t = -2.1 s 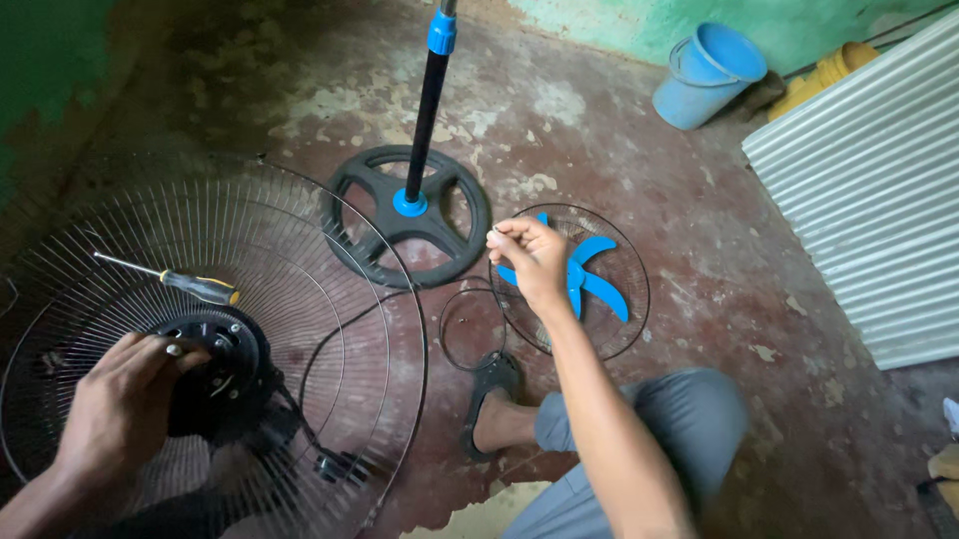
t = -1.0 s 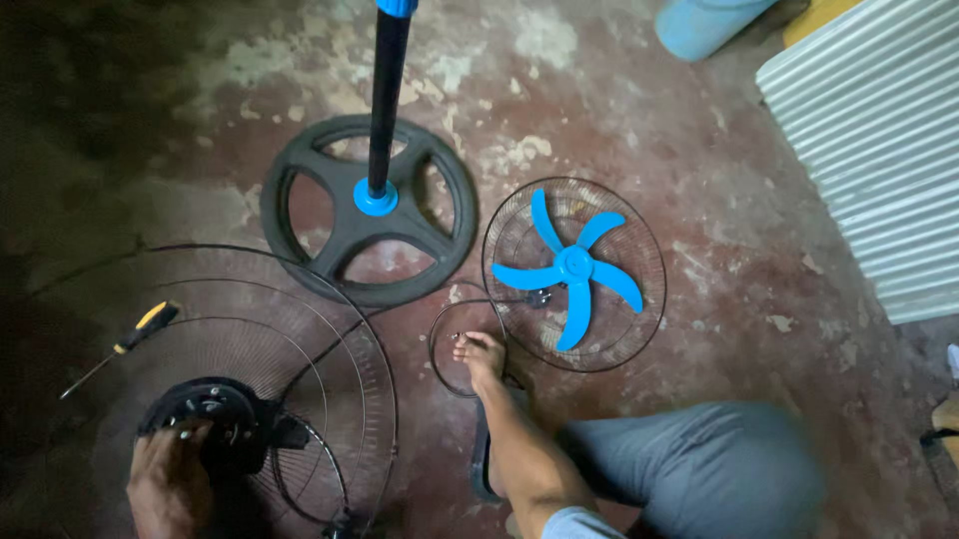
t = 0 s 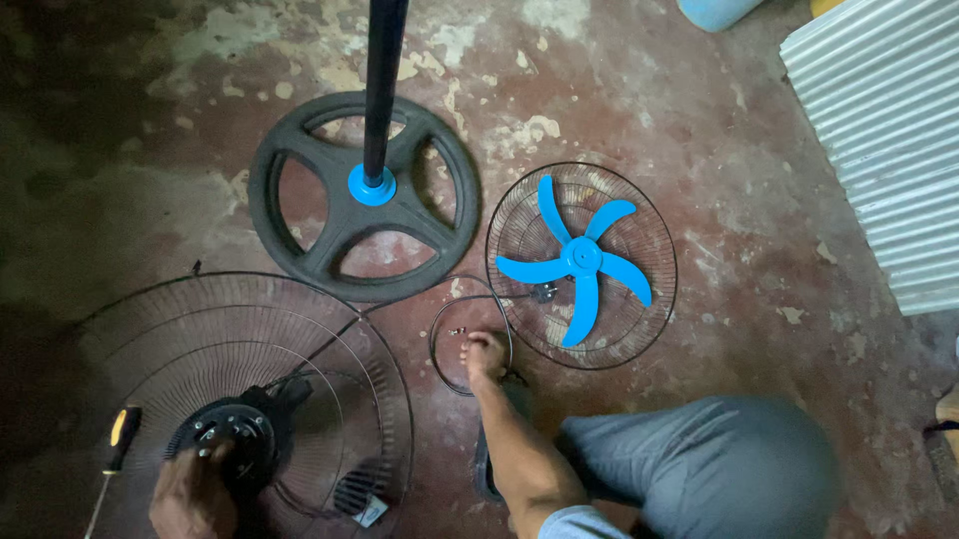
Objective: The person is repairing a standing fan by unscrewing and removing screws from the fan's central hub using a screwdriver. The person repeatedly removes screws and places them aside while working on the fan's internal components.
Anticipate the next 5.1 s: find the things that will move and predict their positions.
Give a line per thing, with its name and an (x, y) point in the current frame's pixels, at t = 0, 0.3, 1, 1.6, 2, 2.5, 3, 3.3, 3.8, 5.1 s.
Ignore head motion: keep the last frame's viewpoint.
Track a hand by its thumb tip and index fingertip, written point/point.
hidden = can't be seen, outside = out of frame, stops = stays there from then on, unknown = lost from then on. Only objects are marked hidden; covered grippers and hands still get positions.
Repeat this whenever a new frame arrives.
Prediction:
black wire fan grille with motor hub: (225, 446) (220, 455) outside outside outside outside outside outside outside outside
black and yellow screwdriver: (115, 457) (100, 482) outside outside outside outside outside outside outside outside
left hand: (209, 449)/(223, 434) (212, 446)/(217, 442) outside/(194, 537) outside outside outside outside outside outside outside/(279, 476)
right hand: (470, 337)/(467, 325) (440, 301)/(439, 297) (420, 269)/(406, 240) (528, 400)/(497, 332) (585, 418)/(558, 363) (603, 403)/(576, 352) outside outside/(325, 531) outside outside

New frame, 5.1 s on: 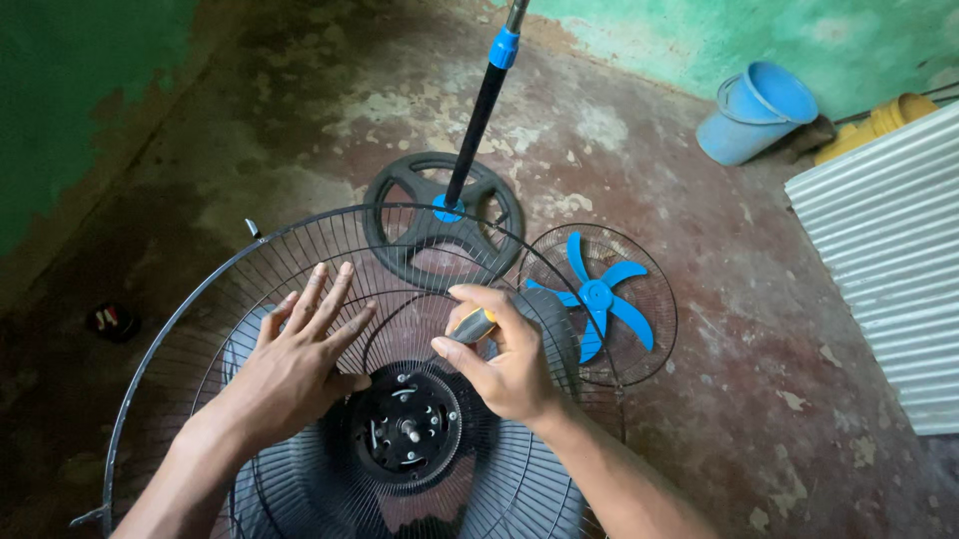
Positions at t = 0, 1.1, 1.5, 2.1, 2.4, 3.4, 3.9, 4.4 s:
black wire fan grille with motor hub: (408, 427) (401, 427) (397, 428) (396, 428) (397, 429) (394, 438) (389, 434) (397, 430)
black and yellow screwdriver: (465, 332) (452, 355) (437, 371) (432, 381) (430, 381) (418, 372) (418, 366) (412, 358)
left hand: (369, 387)/(377, 298) (366, 392)/(376, 301) (364, 394)/(374, 302) (365, 395)/(374, 302) (365, 394)/(375, 304) (390, 400)/(390, 390) (394, 396)/(394, 388) (382, 395)/(387, 385)
right hand: (441, 344)/(456, 294) (422, 362)/(441, 315) (409, 375)/(429, 336) (405, 383)/(420, 351) (402, 382)/(413, 350) (376, 368)/(405, 399) (371, 370)/(407, 396) (366, 392)/(403, 389)

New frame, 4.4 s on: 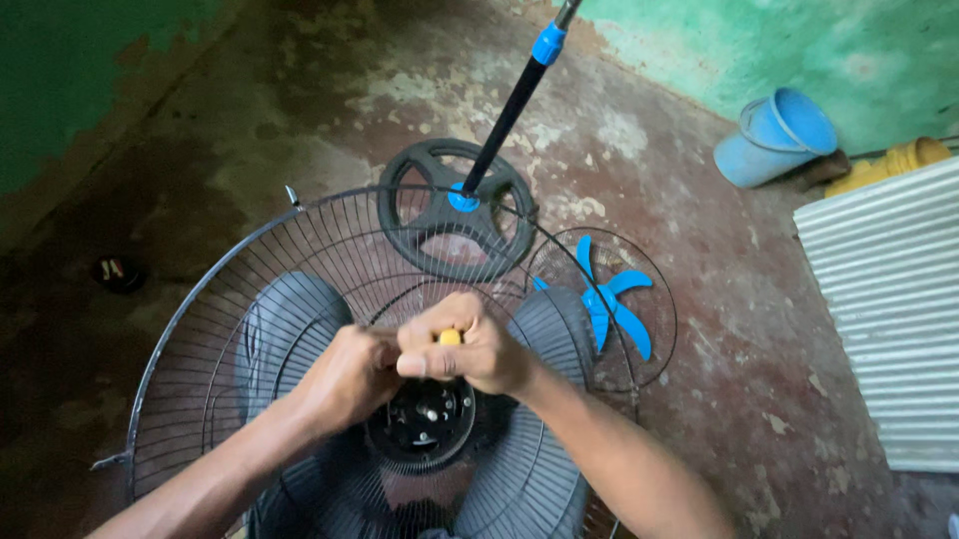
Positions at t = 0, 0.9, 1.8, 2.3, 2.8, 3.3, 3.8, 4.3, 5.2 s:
left hand: (403, 376)/(409, 366) (403, 362)/(429, 306) stops
right hand: (408, 371)/(440, 372) (449, 352)/(468, 322) (458, 359)/(441, 330) (443, 358)/(442, 321) (445, 368)/(431, 319) (441, 367)/(434, 331) (433, 389)/(434, 346) (439, 374)/(447, 335) (440, 376)/(436, 338)

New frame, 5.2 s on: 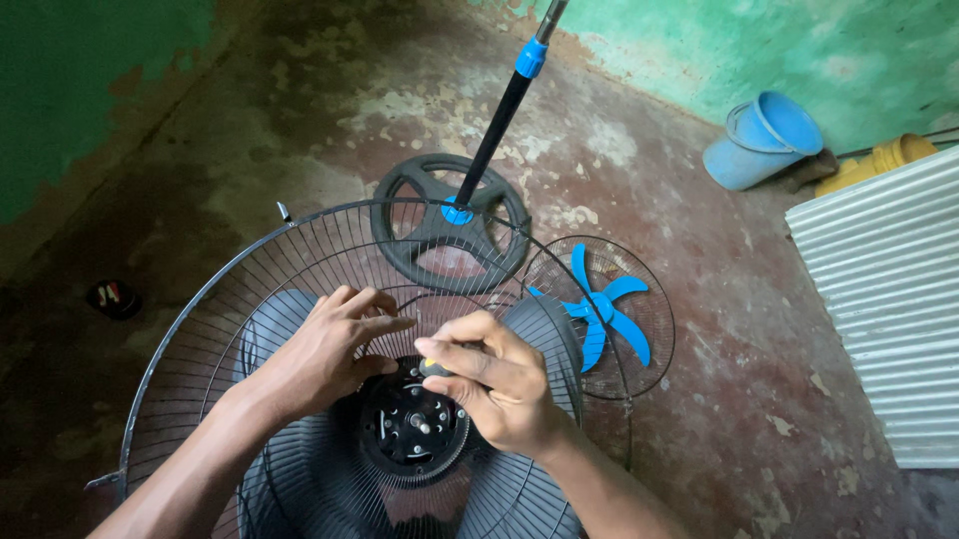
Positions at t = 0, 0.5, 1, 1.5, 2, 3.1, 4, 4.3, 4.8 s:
right hand: (429, 382)/(423, 344) (443, 373)/(429, 340) (433, 374)/(440, 344) (450, 363)/(433, 323) (433, 370)/(422, 335) (428, 376)/(439, 335) (436, 375)/(441, 350) (450, 367)/(433, 354) (438, 394)/(444, 373)

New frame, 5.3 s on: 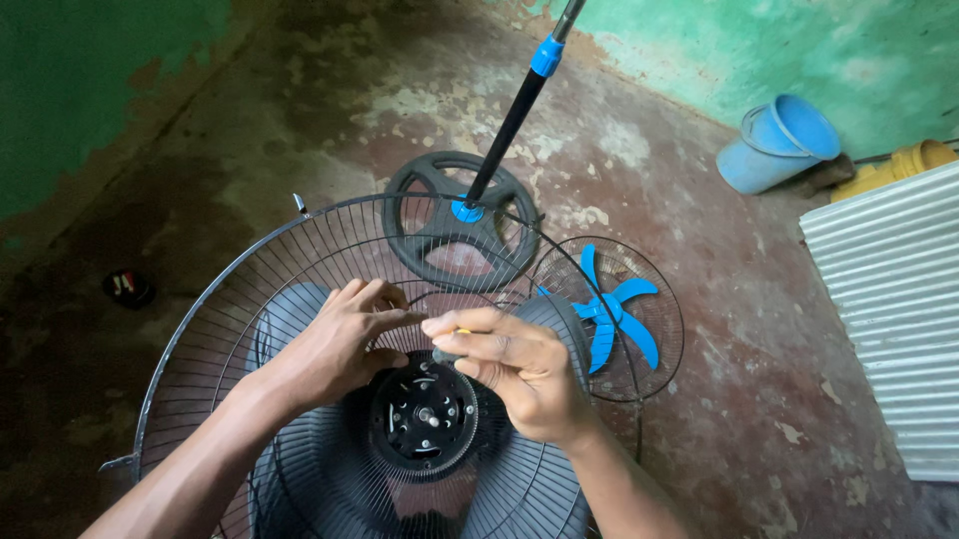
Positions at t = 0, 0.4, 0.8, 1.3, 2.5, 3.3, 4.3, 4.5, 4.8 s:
left hand: (402, 368)/(428, 311) (403, 369)/(428, 315) (400, 368)/(428, 314) (403, 367)/(427, 313) (403, 367)/(429, 313) (417, 382)/(425, 363) stops
right hand: (459, 364)/(440, 349) (450, 367)/(439, 348) (456, 375)/(432, 320) (453, 367)/(428, 332) (451, 361)/(436, 314) (424, 395)/(424, 337) (442, 385)/(435, 338) (436, 375)/(433, 336) (453, 375)/(445, 345)

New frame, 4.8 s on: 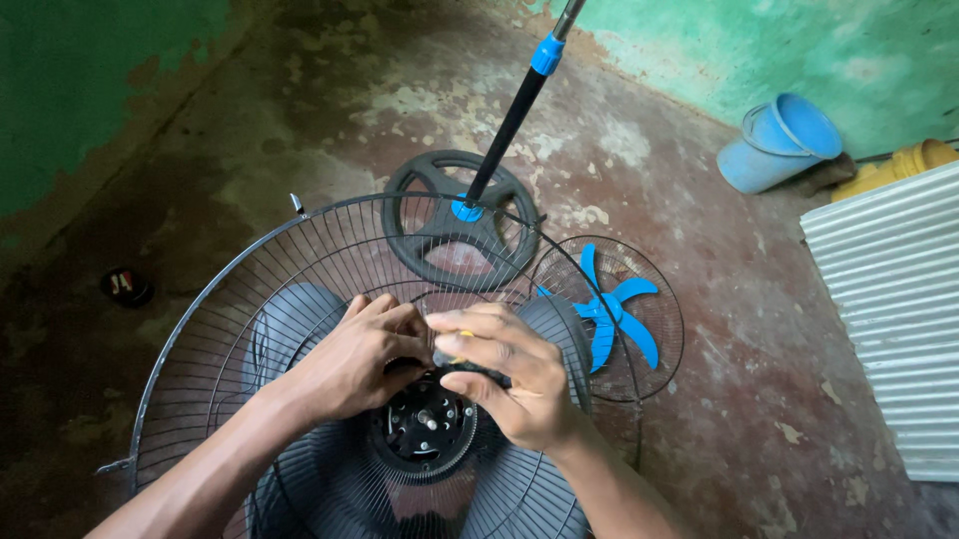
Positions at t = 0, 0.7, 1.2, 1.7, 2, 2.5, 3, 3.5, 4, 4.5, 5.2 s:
black and yellow screwdriver: (447, 350) (447, 349) (446, 345) (445, 359) (447, 349) (447, 361) (442, 357) (448, 355) (444, 362) (454, 348) (502, 317)
left hand: (417, 382)/(426, 369) (427, 379)/(427, 355) (416, 384)/(432, 342) (419, 385)/(425, 361) (414, 384)/(423, 364) (419, 382)/(422, 356) (418, 384)/(425, 360) stops
right hand: (455, 373)/(447, 344) (461, 356)/(444, 323) (459, 364)/(447, 346) (440, 379)/(435, 339) (461, 371)/(443, 327) (437, 394)/(431, 331) (445, 371)/(433, 336) (462, 372)/(447, 337) (442, 377)/(438, 342) (467, 356)/(454, 322) (511, 327)/(520, 275)

